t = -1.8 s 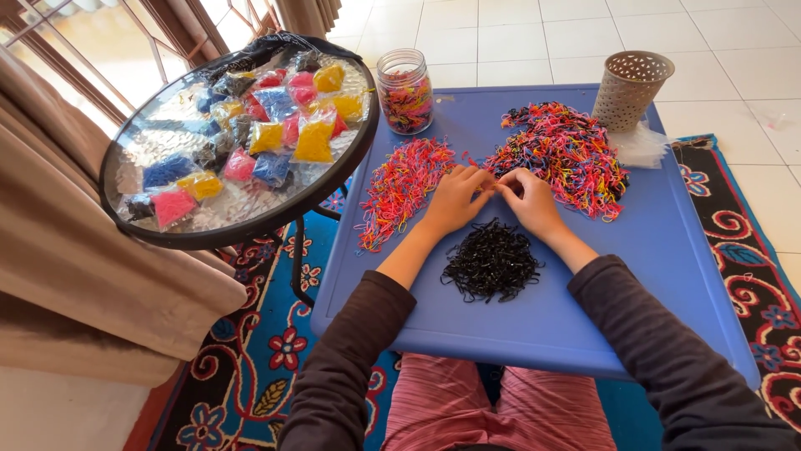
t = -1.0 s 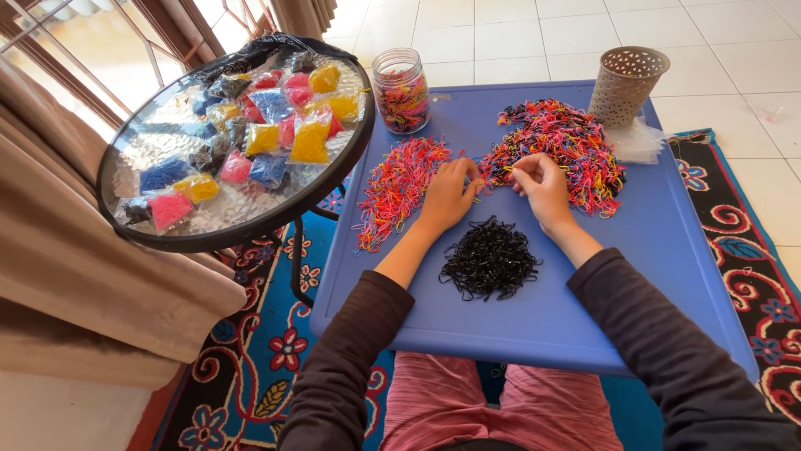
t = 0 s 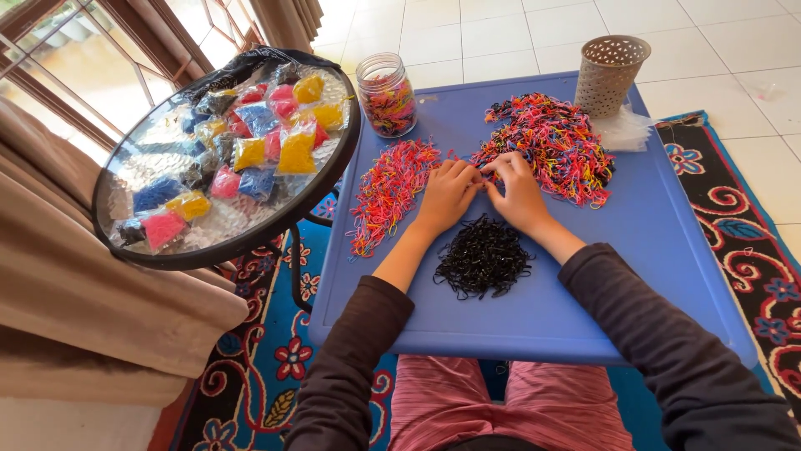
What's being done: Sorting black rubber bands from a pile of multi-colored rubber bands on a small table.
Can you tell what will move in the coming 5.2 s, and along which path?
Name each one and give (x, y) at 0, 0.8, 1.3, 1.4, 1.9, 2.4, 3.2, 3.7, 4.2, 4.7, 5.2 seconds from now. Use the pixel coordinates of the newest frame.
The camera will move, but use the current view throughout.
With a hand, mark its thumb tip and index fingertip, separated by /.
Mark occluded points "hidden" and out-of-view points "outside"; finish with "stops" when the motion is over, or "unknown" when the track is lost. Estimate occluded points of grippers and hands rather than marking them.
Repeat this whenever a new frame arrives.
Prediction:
left hand: (482, 186)/(475, 183) (482, 187)/(473, 183) (482, 183)/(479, 183) (483, 182)/(480, 182) (477, 178)/(474, 180) (482, 179)/(479, 156) (486, 175)/(487, 164) (485, 173)/(485, 168) (483, 171)/(483, 165) (487, 175)/(486, 168) (476, 184)/(469, 174)
right hand: (488, 183)/(484, 170) (490, 173)/(488, 169) (484, 177)/(483, 173) (485, 175)/(484, 172) (482, 185)/(478, 185) (500, 165)/(493, 163) (510, 167)/(500, 161) (498, 166)/(497, 161) (503, 159)/(500, 153) (495, 161)/(499, 160) (515, 153)/(519, 153)

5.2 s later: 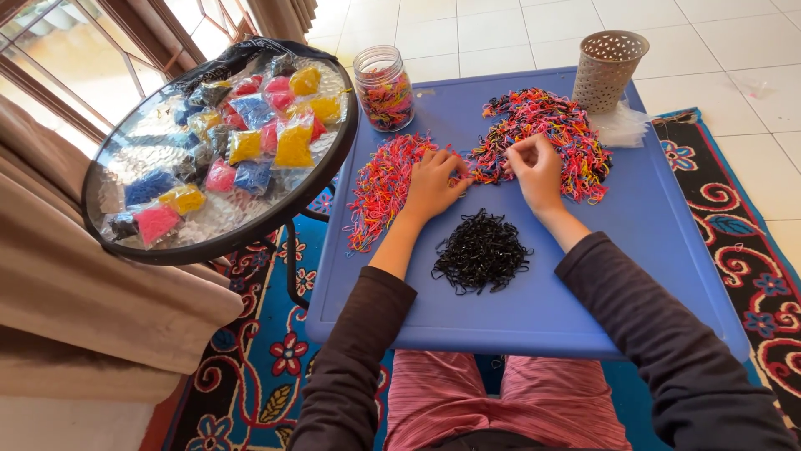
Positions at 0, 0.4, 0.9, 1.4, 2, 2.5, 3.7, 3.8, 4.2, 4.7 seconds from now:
black rubber band: hidden hidden hidden hidden hidden (498, 181) (499, 180) (500, 181) (497, 199) hidden
left hand: (471, 183)/(464, 173) (466, 178)/(463, 174) (475, 183)/(476, 163) (486, 189)/(485, 170) (484, 188)/(484, 171) (482, 186)/(483, 169) (481, 186)/(492, 174) (482, 185)/(492, 174) (481, 182)/(492, 157) (482, 185)/(481, 146)
right hand: (510, 151)/(514, 151) (487, 167)/(486, 162) (498, 184)/(495, 178) (497, 179)/(499, 177) (503, 181)/(503, 179) (503, 180)/(504, 171) (501, 177)/(502, 173) (501, 180)/(502, 177) (498, 197)/(496, 194) (497, 173)/(494, 167)

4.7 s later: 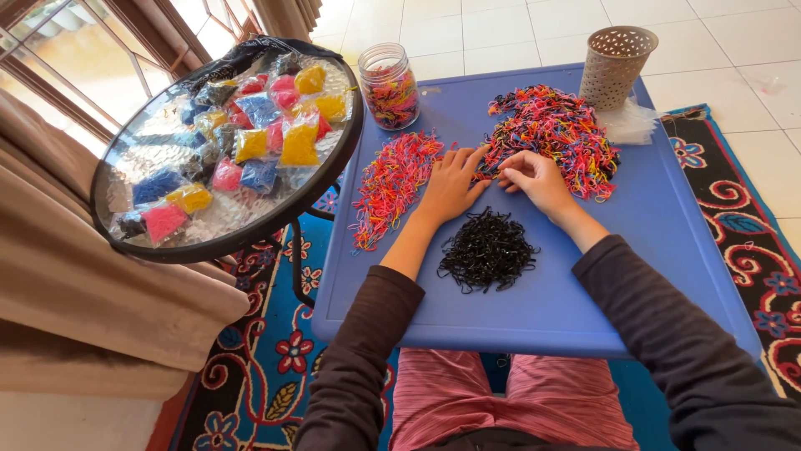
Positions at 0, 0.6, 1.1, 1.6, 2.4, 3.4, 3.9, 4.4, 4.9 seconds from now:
black rubber band: hidden hidden hidden hidden hidden hidden (498, 173) (500, 174) (494, 196)
left hand: (489, 184)/(488, 145) (494, 186)/(498, 146) (487, 180)/(492, 167) (490, 180)/(494, 170) (490, 175)/(492, 172) (495, 174)/(493, 170) (496, 177)/(495, 171) (495, 174)/(495, 167) (492, 165)/(493, 163)
right hand: (504, 171)/(500, 166) (511, 167)/(504, 161) (519, 166)/(511, 161) (504, 180)/(508, 175) (505, 179)/(513, 179) (510, 165)/(504, 156) (503, 168)/(503, 163) (504, 167)/(505, 164) (501, 193)/(499, 185)

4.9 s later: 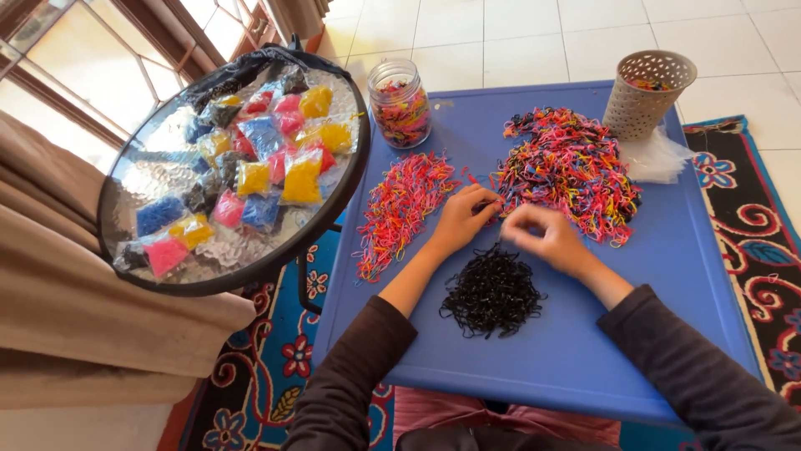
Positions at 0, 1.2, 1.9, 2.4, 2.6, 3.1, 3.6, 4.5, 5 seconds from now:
small clump of multi-colored rubber bands: (496, 204) (483, 207) (486, 210) (485, 207) (492, 211) (488, 209) (488, 212) (488, 213) (479, 215)
left hand: (499, 205)/(501, 202) (490, 221)/(484, 195) (486, 214)/(484, 205) (486, 214)/(485, 205) (488, 216)/(488, 207) (491, 216)/(488, 207) (492, 218)/(488, 211) (498, 215)/(490, 207) (481, 202)/(479, 197)
right hand: (506, 238)/(505, 230) (505, 222)/(508, 222) (497, 211)/(498, 205) (492, 213)/(494, 197) (504, 200)/(506, 199) (494, 214)/(494, 207) (496, 211)/(496, 212) (499, 206)/(503, 203) (501, 208)/(502, 204)

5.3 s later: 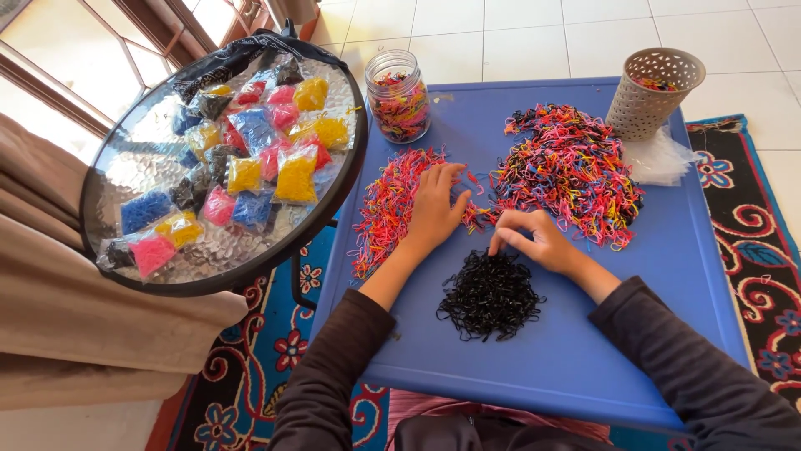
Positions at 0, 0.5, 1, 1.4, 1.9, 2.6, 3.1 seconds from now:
left hand: (468, 193)/(464, 171) (483, 216)/(483, 208) (479, 210)/(482, 204) (490, 215)/(490, 197) (491, 212)/(486, 208) (492, 210)/(489, 195) (490, 211)/(488, 208)
right hand: (494, 231)/(490, 244) (495, 219)/(496, 199) (511, 203)/(511, 198) (507, 205)/(507, 200) stops

